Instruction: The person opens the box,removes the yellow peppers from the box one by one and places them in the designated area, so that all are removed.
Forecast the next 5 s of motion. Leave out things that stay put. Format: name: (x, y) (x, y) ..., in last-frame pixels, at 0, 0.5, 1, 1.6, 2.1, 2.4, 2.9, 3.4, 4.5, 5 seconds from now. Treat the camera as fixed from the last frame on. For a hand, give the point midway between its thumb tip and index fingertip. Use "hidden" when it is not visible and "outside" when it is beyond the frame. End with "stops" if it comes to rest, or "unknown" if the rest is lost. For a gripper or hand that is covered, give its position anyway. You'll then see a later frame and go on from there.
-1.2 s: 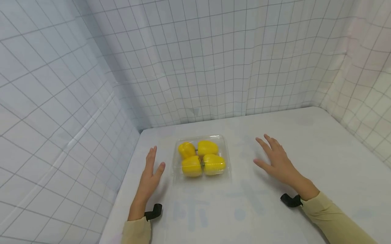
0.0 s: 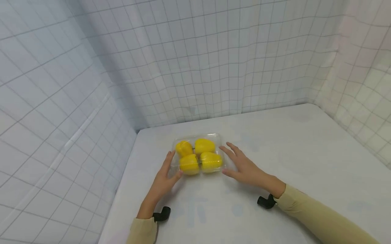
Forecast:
clear plastic hinged box: (199, 155) (199, 156) (199, 155) (198, 155) (199, 155) (199, 155) (198, 155) (198, 154) (197, 151) (197, 147)
left hand: (173, 161) (175, 163) (171, 163) (168, 162) (168, 163) (168, 163) (167, 160) (166, 158) (161, 145) (160, 141)
right hand: (215, 159) (210, 160) (210, 160) (210, 159) (212, 158) (212, 158) (215, 154) (214, 151) (212, 138) (213, 131)

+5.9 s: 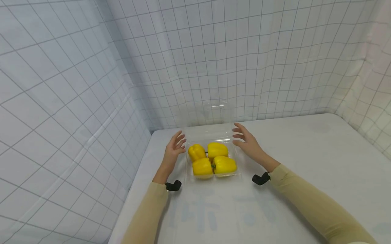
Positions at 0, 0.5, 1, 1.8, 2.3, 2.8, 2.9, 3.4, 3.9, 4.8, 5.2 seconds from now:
left hand: (177, 139) (178, 139) (180, 142) (178, 145) (178, 151) (176, 157) (177, 159) (181, 163) stops
right hand: (227, 132) (226, 132) (226, 137) (228, 136) (222, 135) (210, 143) (208, 144) (204, 148) (204, 149) (205, 147) (204, 144)

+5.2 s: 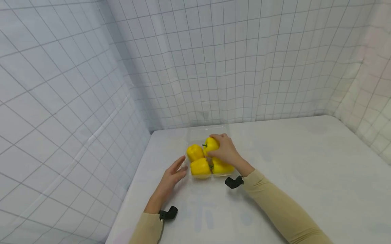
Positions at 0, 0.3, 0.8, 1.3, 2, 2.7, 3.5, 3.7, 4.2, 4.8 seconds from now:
yellow bell pepper: (214, 145) (214, 144) (214, 142) (219, 140) (228, 140) (245, 144) (258, 154) stops
right hand: (202, 144) (202, 143) (203, 141) (210, 137) (220, 137) (239, 141) (252, 148) (253, 149) (254, 152) (255, 154)

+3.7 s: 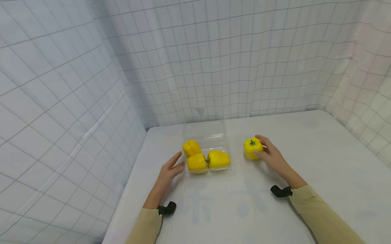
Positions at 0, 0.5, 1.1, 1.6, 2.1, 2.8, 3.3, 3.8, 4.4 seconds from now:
right hand: (248, 143) (249, 147) (250, 148) (250, 148) (249, 147) (253, 142) (251, 135) (239, 132) (222, 137)

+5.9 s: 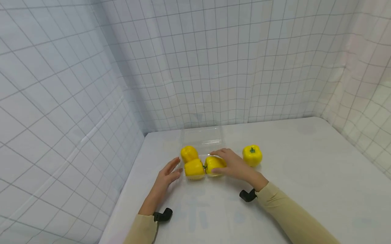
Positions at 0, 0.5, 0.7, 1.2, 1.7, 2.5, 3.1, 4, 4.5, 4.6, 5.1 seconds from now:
yellow bell pepper: (216, 166) (216, 165) (216, 164) (216, 163) (215, 162) (215, 159) (215, 157) (222, 155) (227, 157) (227, 157) (234, 160)
right hand: (204, 163) (205, 163) (206, 162) (206, 162) (206, 160) (206, 157) (207, 154) (214, 153) (220, 155) (221, 156) (229, 160)

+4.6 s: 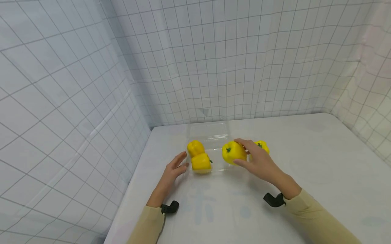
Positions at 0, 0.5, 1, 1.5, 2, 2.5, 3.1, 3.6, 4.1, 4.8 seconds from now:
yellow bell pepper: (234, 152) (241, 155) (249, 158) (256, 161) (261, 166) (262, 168) stops
right hand: (228, 151) (236, 155) (245, 157) (251, 161) (257, 165) (258, 168) (262, 168) stops

